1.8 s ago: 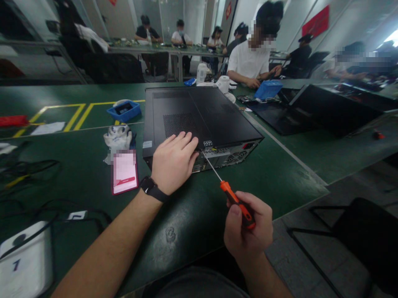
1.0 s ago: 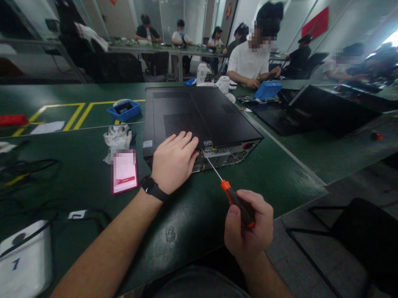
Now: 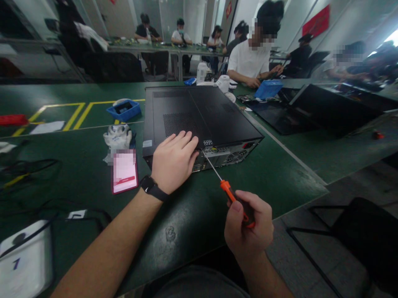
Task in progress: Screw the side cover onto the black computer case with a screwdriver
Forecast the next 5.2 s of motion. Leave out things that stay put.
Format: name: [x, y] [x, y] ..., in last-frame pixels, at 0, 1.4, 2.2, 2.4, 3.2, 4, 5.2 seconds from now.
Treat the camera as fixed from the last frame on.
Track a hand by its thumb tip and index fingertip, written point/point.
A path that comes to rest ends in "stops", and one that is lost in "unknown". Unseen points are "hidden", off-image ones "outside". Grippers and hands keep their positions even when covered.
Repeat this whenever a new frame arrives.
orange and black screwdriver: [225, 186] [225, 186] [226, 186] [226, 186] [226, 186] [234, 174] [227, 185]
right hand: [232, 203]/[238, 192] [234, 204]/[237, 193] [233, 207]/[239, 194] [238, 203]/[237, 192] [233, 205]/[237, 193] [249, 179]/[247, 176] [239, 208]/[241, 194]

